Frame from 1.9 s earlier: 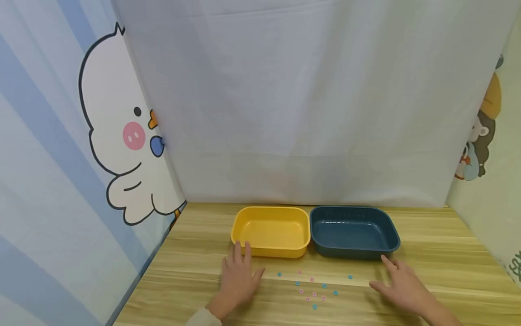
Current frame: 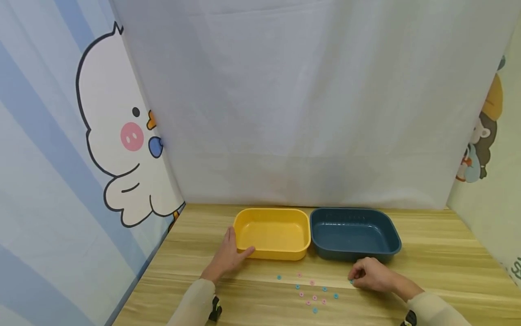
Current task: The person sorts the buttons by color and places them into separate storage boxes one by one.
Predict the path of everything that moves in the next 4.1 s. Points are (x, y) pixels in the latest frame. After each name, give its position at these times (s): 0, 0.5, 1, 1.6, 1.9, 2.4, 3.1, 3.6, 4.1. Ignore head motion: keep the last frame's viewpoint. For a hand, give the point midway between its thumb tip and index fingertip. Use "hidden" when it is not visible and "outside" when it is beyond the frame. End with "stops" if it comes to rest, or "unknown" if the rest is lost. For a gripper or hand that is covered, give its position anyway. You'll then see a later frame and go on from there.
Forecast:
small blue button: (352, 281) (347, 278) (327, 254) (306, 235) (299, 232) (298, 228) (294, 238) stops
right hand: (341, 274) (337, 271) (319, 248) (301, 232) (294, 229) (292, 225) (292, 221) (294, 223) (303, 232)

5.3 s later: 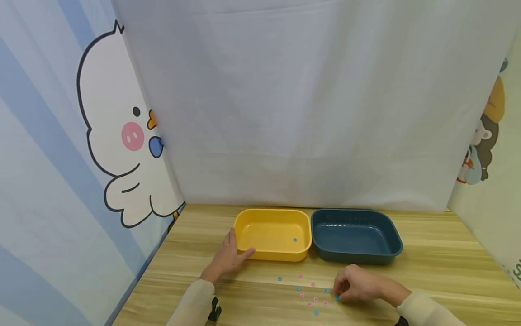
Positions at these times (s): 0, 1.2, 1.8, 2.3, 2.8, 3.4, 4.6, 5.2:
small blue button: (337, 298) (337, 298) (338, 297) (336, 283) (324, 257) (308, 233) (300, 237) (300, 237)
right hand: (329, 289) (329, 290) (331, 288) (329, 276) (318, 252) (302, 229) (297, 221) (298, 223)

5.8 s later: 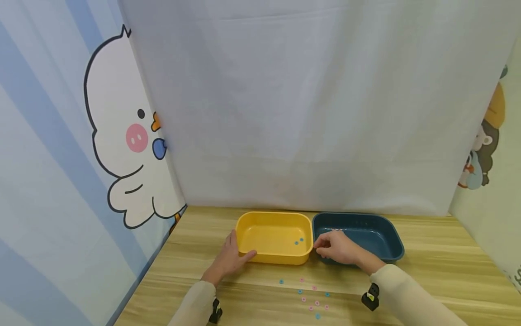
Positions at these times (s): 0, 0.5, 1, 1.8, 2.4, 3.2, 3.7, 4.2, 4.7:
small blue button: (327, 294) (327, 294) (327, 294) (326, 293) (328, 290) (319, 267) (307, 249) (297, 245) (295, 242)
right hand: (309, 245) (319, 277) (319, 286) (319, 287) (321, 280) (313, 260) (301, 244) (291, 240) (289, 236)

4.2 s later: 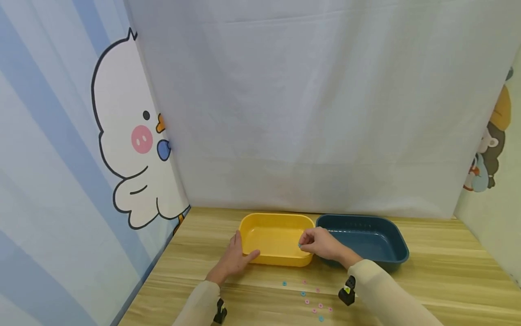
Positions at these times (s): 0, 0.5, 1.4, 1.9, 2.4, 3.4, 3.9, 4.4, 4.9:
right hand: (295, 242) (293, 238) (290, 236) (292, 235) (296, 238) (313, 293) (314, 310) stops

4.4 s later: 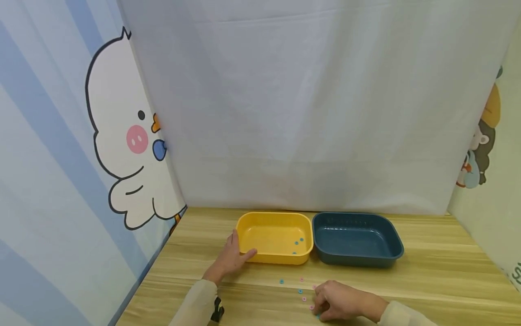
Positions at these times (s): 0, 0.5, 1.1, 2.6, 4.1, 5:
small blue button: (318, 316) (319, 316) (316, 299) (307, 238) (300, 228) (298, 252)
right hand: (309, 308) (310, 307) (309, 289) (301, 233) (294, 224) (296, 232)

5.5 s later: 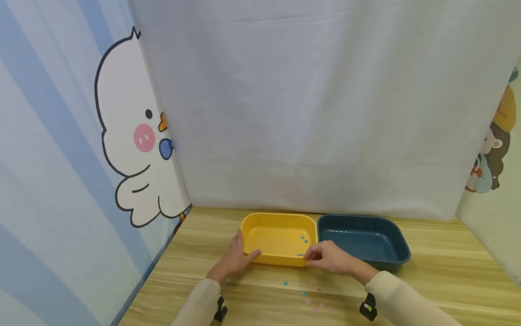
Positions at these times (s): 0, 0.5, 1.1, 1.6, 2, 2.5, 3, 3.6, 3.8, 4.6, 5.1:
small blue button: (304, 293) (304, 293) (304, 293) (304, 293) (303, 292) (305, 273) (311, 243) (312, 237) (311, 235) (303, 230) (302, 227)
right hand: (300, 256) (301, 273) (297, 285) (296, 287) (297, 285) (300, 267) (305, 240) (306, 231) (304, 230) (298, 225) (296, 223)

